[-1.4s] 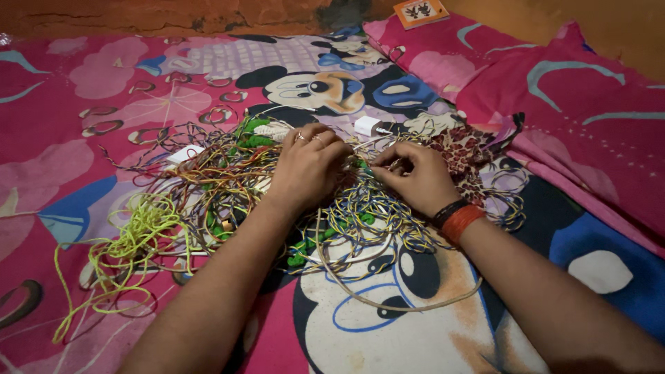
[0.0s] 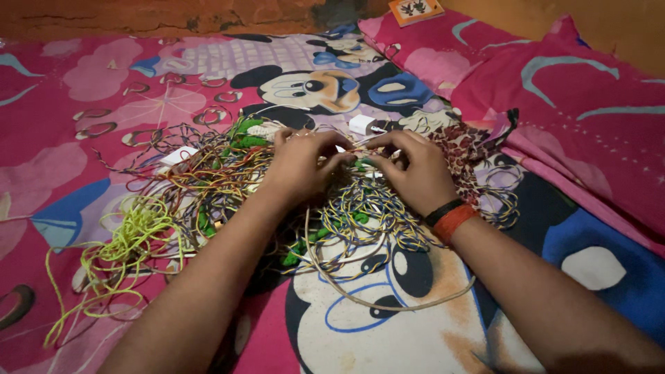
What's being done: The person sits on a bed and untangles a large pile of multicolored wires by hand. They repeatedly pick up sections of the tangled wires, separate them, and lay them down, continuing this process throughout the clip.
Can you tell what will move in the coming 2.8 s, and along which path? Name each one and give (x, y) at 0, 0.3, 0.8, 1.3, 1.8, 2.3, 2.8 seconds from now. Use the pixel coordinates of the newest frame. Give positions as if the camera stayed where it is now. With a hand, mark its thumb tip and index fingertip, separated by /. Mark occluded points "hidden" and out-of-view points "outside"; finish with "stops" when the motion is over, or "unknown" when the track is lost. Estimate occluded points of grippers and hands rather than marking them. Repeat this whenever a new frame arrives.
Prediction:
left hand: (349, 158)/(347, 151) (341, 152)/(336, 148) (343, 160)/(340, 157) (328, 140)/(333, 125) (221, 114)/(258, 86) stops
right hand: (371, 158)/(372, 145) (375, 158)/(374, 141) (400, 153)/(392, 142) (420, 114)/(401, 95) (491, 97)/(431, 83) (490, 99)/(430, 85) (486, 100)/(429, 88)

